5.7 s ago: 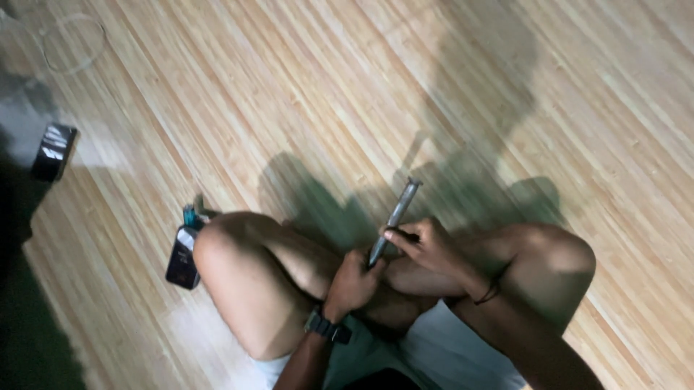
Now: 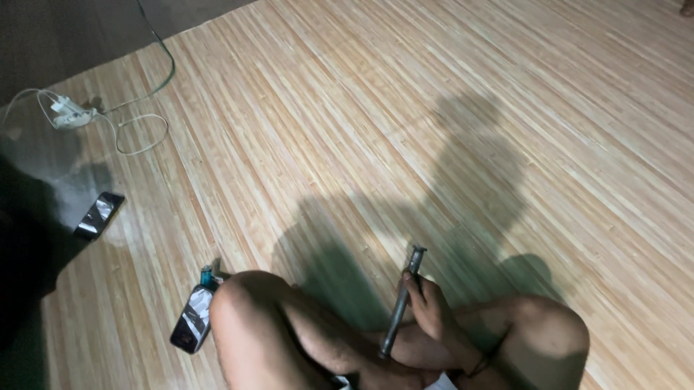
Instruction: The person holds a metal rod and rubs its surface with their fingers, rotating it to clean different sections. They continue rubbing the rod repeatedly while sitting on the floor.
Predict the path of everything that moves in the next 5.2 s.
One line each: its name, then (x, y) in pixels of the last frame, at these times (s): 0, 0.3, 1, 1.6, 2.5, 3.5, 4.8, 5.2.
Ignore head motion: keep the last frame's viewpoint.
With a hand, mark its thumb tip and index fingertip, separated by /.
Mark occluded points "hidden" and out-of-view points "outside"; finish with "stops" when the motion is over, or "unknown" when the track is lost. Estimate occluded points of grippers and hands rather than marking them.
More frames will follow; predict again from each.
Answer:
metal rod: (401, 303) (403, 300) (393, 302) (388, 305) stops
small piece of brown sandpaper: (415, 280) (414, 282) (409, 289) (410, 282) (401, 306) (408, 289) hidden hidden
right hand: (406, 275)/(403, 297) (408, 274)/(407, 295) (395, 284)/(403, 298) (395, 275)/(408, 295) (387, 301)/(390, 319) (397, 278)/(406, 302) (384, 319)/(390, 307) (393, 295)/(395, 313)

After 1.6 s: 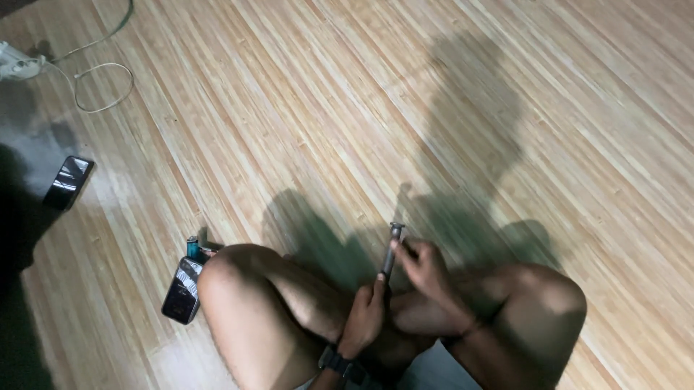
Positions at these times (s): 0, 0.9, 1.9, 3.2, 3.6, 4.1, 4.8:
small piece of brown sandpaper: (409, 250) (400, 275) (407, 258) hidden hidden hidden (392, 269)
left hand: (383, 275)/(377, 302) (376, 271)/(382, 300) (378, 273)/(385, 304) (378, 274)/(393, 296) (377, 271)/(393, 292) (378, 273)/(393, 297) (374, 268)/(392, 288)
right hand: (393, 244)/(406, 263) (385, 270)/(388, 287) (395, 247)/(405, 271) (381, 287)/(388, 275) (391, 264)/(393, 281) (394, 247)/(395, 269) (380, 265)/(386, 272)

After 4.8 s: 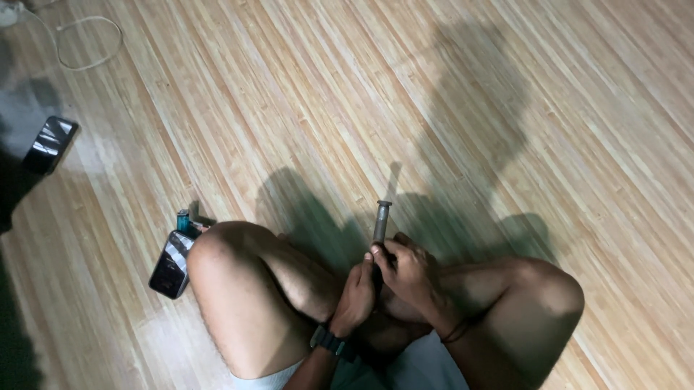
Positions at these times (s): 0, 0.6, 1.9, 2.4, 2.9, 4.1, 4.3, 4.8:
left hand: (368, 253)/(385, 274) (366, 254)/(381, 278) (373, 261)/(390, 263) (375, 261)/(390, 280) (376, 262)/(393, 275) (376, 259)/(392, 267) (378, 262)/(391, 275) (379, 264)/(395, 264)
right hand: (375, 250)/(380, 257) (373, 253)/(382, 257) (389, 242)/(389, 254) (399, 222)/(396, 238) (398, 227)/(392, 241) (389, 240)/(391, 251) (395, 221)/(390, 222) (391, 236)/(386, 248)

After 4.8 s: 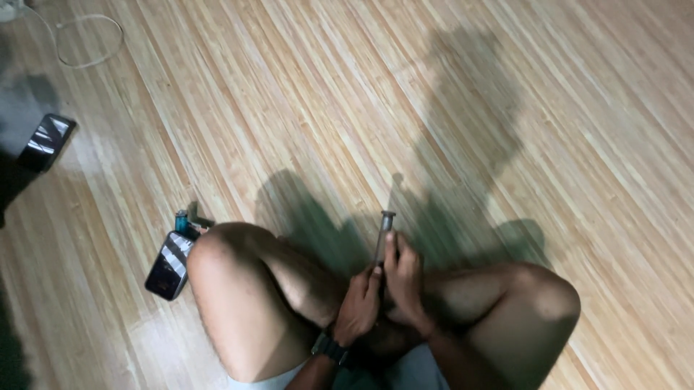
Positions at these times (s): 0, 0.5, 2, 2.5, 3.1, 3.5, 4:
left hand: (379, 266)/(395, 266) (378, 264)/(393, 275) (379, 266)/(394, 268) (379, 267)/(391, 277) (380, 267)/(390, 263) (381, 266)/(394, 268) (383, 269)/(392, 280)
right hand: (391, 238)/(386, 251) (391, 242)/(387, 253) (393, 234)/(394, 253) (397, 224)/(395, 238) (391, 237)/(389, 253) (395, 231)/(395, 246) (397, 231)/(391, 242)

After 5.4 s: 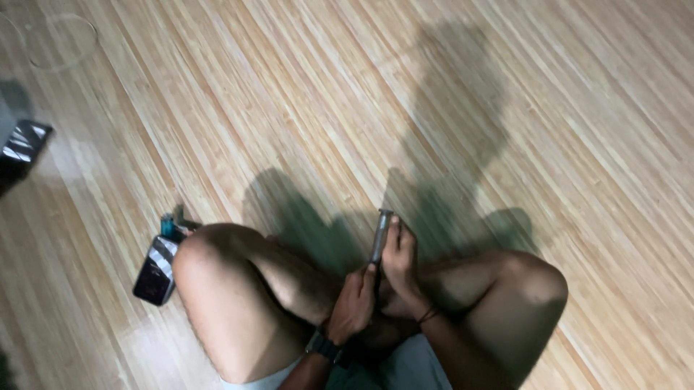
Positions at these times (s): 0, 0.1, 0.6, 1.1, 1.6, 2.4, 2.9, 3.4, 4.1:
left hand: (373, 263)/(379, 287) (370, 262)/(379, 283) (371, 260)/(376, 286) (372, 264)/(385, 279) (372, 261)/(384, 268) (372, 262)/(380, 271) (371, 265)/(381, 264) stops
right hand: (395, 221)/(389, 242) (390, 228)/(384, 251) (389, 231)/(383, 247) (391, 225)/(383, 242) (382, 231)/(388, 249) (383, 225)/(391, 238) (382, 225)/(387, 239) (374, 245)/(380, 260) (377, 237)/(381, 251)

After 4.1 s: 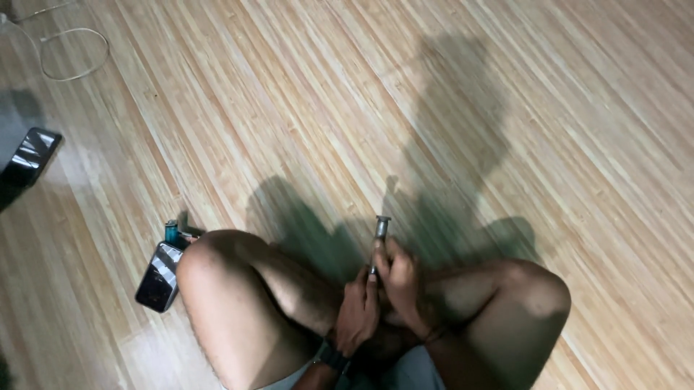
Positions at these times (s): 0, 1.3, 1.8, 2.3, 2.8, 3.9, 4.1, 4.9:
metal rod: (373, 269) (377, 275) (376, 276) (396, 286) (397, 263) (377, 254) (383, 258) (380, 259)
small piece of brown sandpaper: hidden hidden (407, 230) (417, 224) (424, 197) (394, 239) (405, 224) hidden
left hand: (373, 272)/(383, 271) (379, 279)/(384, 297) (379, 280)/(380, 292) (394, 286)/(394, 322) (390, 277)/(392, 291) (372, 265)/(378, 295) (377, 269)/(372, 303) (377, 271)/(379, 299)
right hand: (378, 246)/(382, 260) (399, 233)/(397, 248) (419, 226)/(413, 249) (431, 212)/(414, 242) (440, 183)/(427, 208) (387, 231)/(393, 251) (402, 216)/(401, 232) (394, 228)/(392, 244)

